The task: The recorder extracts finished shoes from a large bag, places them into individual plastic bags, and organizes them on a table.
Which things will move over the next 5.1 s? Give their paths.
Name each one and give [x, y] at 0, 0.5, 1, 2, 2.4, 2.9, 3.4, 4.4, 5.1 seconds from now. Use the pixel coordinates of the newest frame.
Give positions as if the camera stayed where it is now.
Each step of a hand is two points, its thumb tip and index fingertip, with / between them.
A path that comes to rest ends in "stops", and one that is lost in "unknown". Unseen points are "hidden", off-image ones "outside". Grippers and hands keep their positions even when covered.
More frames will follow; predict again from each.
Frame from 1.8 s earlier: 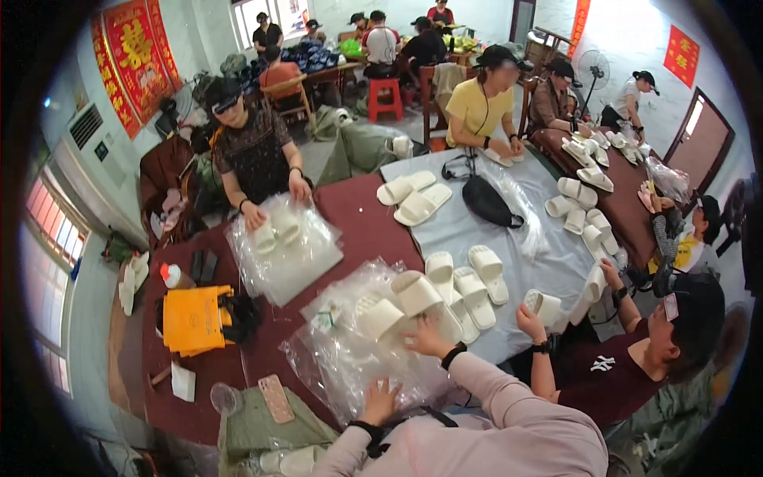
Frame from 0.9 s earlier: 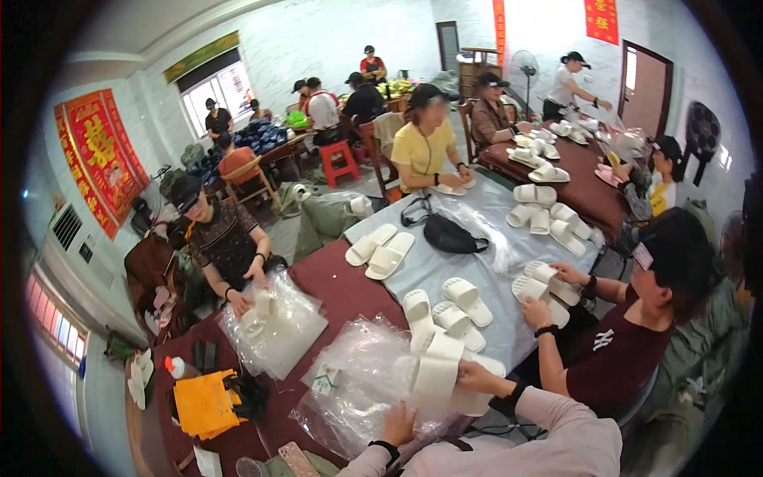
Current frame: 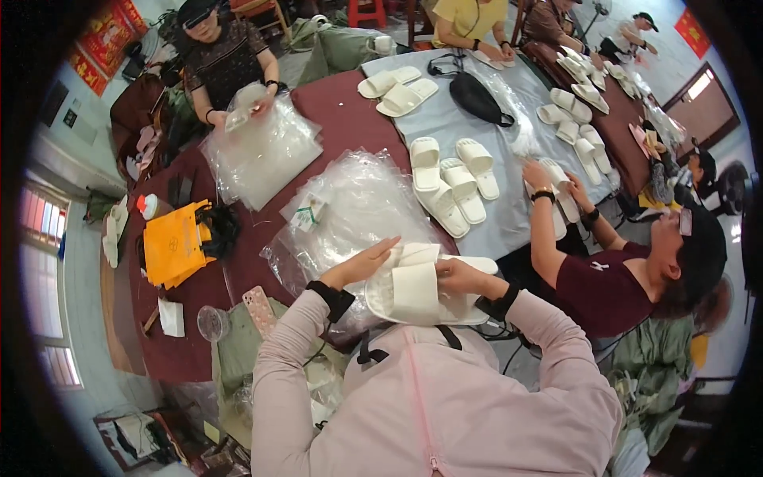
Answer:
pair of white slippers: [420, 286] [427, 241] [378, 209] [337, 286] [333, 333] [321, 379] [274, 363] [307, 382] hidden
clear plastic bag: [358, 233] [364, 242] [372, 233] [329, 298] [321, 338] [329, 378] [281, 360] [314, 387] hidden
large green woven sack: [256, 382] [256, 382] [256, 382] [256, 382] [256, 382] [256, 382] [289, 423] [283, 394] [272, 374]
left hand: [391, 253]/[399, 240] [413, 261]/[416, 233] [466, 245]/[460, 216] [325, 340]/[322, 347] [290, 396]/[280, 397] [311, 396]/[305, 395] [316, 435]/[297, 445] [284, 445]/[283, 451] [380, 294]/[366, 267]
right hand: [430, 288]/[422, 281] [423, 281]/[419, 271] [400, 292]/[387, 283] [332, 355]/[312, 355] [304, 359]/[288, 359] [336, 395]/[291, 385] [292, 373]/[281, 377] [351, 298]/[341, 279] [391, 289]/[383, 273]

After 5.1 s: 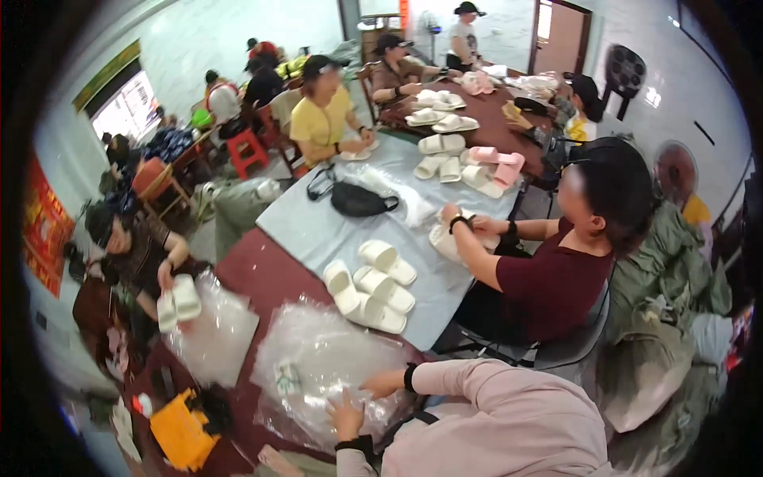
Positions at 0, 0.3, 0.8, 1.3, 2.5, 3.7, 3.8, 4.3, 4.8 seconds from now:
pair of white slippers: [385, 275] [385, 275] [385, 275] [385, 275] [385, 275] [385, 272] [386, 269] [351, 276] [333, 266]
small white and green box: [287, 379] [287, 379] [287, 379] [286, 372] [279, 361] stops
left hand: [367, 406]/[343, 390] [370, 407]/[344, 385] [369, 417]/[356, 398] [302, 381]/[283, 365] [291, 372]/[273, 357] [390, 413]/[383, 390] [393, 412]/[385, 389] [391, 409]/[386, 388] [388, 405]/[384, 385]
right hand: [373, 398]/[360, 388] [377, 374]/[362, 365] [385, 379]/[371, 374] [385, 390]/[367, 380] [356, 386]/[346, 365] [370, 273]/[374, 273] [372, 266]/[374, 266] [347, 297]/[344, 289] [336, 286]/[337, 273]

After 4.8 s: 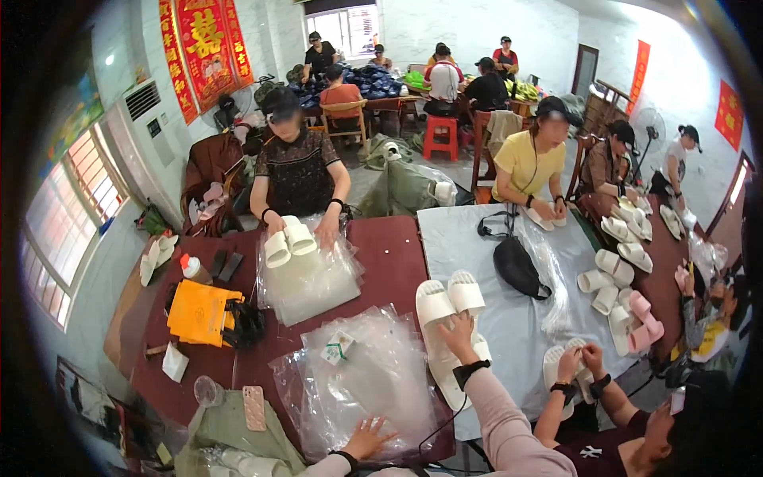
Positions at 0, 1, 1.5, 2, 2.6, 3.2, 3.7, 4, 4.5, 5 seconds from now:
pair of white slippers: [451, 312] [397, 393] [392, 468] [401, 432] [409, 398] [331, 412] outside outside outside outside
clear plastic bag: [370, 382] [362, 392] [367, 387] [360, 400] [369, 401] [321, 427] outside outside outside outside
large green woven sack: [238, 444] [238, 444] [238, 444] [238, 444] [238, 444] [238, 444] [238, 444] [238, 444] [259, 475] [260, 472]
left hand: [384, 446]/[398, 430] [371, 434]/[377, 426] [387, 406]/[394, 399] [378, 416]/[385, 400] [400, 430]/[419, 417] outside/[387, 474] [284, 460]/[290, 453] outside outside outside
right hand: [439, 328]/[448, 317] [398, 400]/[405, 390] [421, 472]/[409, 460] [412, 441]/[408, 427] [399, 420]/[401, 405] [347, 427]/[338, 414] outside/[310, 457] [351, 467]/[329, 456] [292, 474]/[278, 470] outside

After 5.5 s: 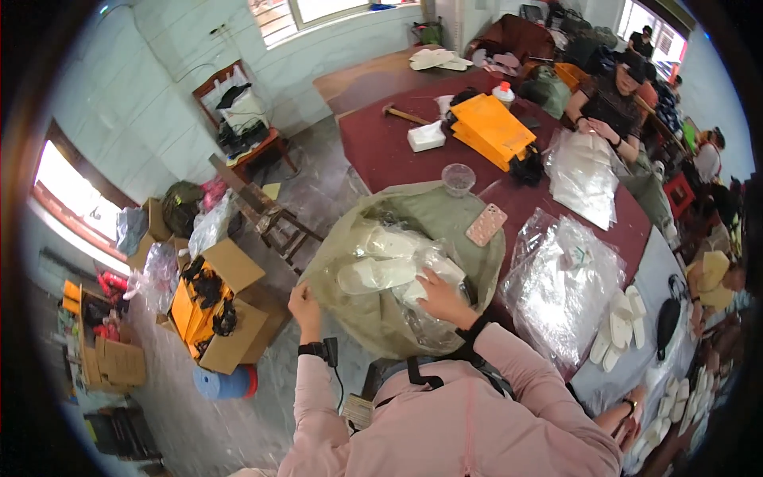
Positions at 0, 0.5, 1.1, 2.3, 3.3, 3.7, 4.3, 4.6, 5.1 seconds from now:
pair of white slippers: [384, 260] [409, 263] [427, 265] hidden hidden hidden hidden hidden hidden
pair of white slippers: [627, 317] [627, 317] [627, 317] [632, 304] [555, 308] [554, 303] [570, 343] [559, 346] [561, 351]
clear plastic bag: [393, 265] [414, 266] [425, 266] hidden hidden hidden hidden hidden hidden
large green woven sack: [399, 268] [408, 268] [421, 237] stops
left hand: [310, 291]/[309, 279] [335, 279]/[336, 268] [508, 301]/[519, 291] [515, 320]/[526, 316] [501, 331]/[511, 322] [503, 329]/[518, 319] [529, 323]/[535, 318] [536, 309]/[539, 310] [549, 309]/[553, 310]
right hand: [419, 301]/[418, 277] [422, 305]/[420, 287] [540, 327]/[545, 319] [621, 323]/[618, 319] [542, 320]/[548, 320] [541, 304]/[545, 300] [581, 357]/[576, 346] [569, 357]/[563, 344] [574, 361]/[570, 352]

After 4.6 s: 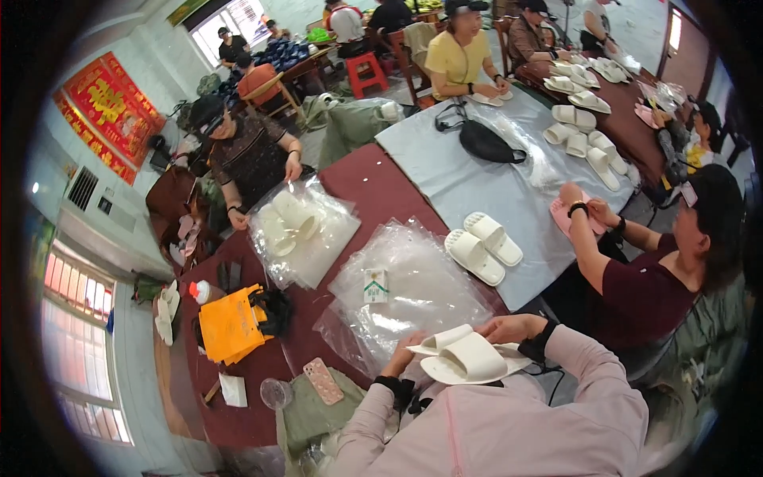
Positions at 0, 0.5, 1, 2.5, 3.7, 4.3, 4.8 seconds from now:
pair of white slippers: [467, 355] [476, 341] [478, 329] [426, 261] [344, 421] outside [337, 439]
clear plastic bag: [408, 298] [412, 306] [416, 309] [432, 278] [365, 421] outside [345, 444]
left hand: [425, 342]/[428, 333] [427, 337]/[431, 328] [450, 331]/[449, 310] [483, 346]/[494, 319] [394, 445]/[374, 429] outside [376, 474]/[347, 473]
right hand: [485, 345]/[468, 344] [494, 328]/[482, 326] [495, 324]/[478, 315] [437, 307]/[430, 289] [383, 410]/[361, 403] outside [373, 419]/[369, 415]

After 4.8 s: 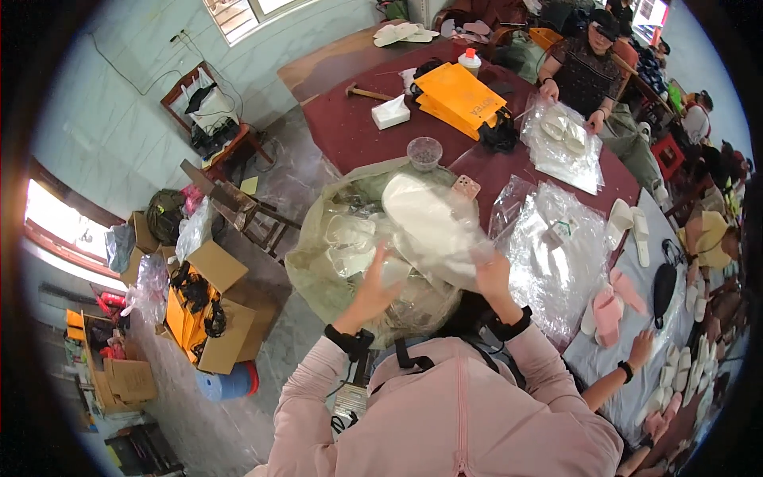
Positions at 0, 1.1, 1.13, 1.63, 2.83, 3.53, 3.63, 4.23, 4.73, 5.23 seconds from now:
pair of white slippers: [432, 227] [399, 257] [402, 259] [418, 257] [418, 257] [418, 257] [418, 257] [418, 257] hidden hidden
pair of pink slippers: [616, 304] [616, 304] [616, 304] [616, 304] [617, 308] [621, 290] [623, 287] [611, 291] [571, 297] [567, 297]
clear plastic bag: [439, 236] [394, 261] [397, 262] [414, 257] [414, 257] [414, 257] [414, 257] [414, 257] hidden hidden
small white and green box: [558, 231] [558, 231] [558, 231] [558, 231] [558, 231] [558, 231] [558, 231] [559, 231] [552, 212] [551, 200]
large green woven sack: [372, 256] [382, 251] [383, 251] [394, 246] [418, 222] stops
left hand: [399, 280]/[390, 248] [352, 347]/[352, 345] [352, 346]/[352, 344] [375, 319]/[374, 315] [440, 293]/[427, 293] [510, 299]/[518, 291] [511, 299]/[516, 290] [555, 249]/[545, 220] [541, 223]/[538, 204] [540, 217]/[546, 205]
right hand: [473, 256]/[473, 251] [379, 312]/[375, 288] [383, 315]/[377, 292] [409, 330]/[402, 321] [598, 313]/[605, 322] [602, 284]/[604, 283] [604, 280]/[604, 278] [596, 304]/[591, 308] [560, 297]/[554, 301] [556, 297]/[554, 295]

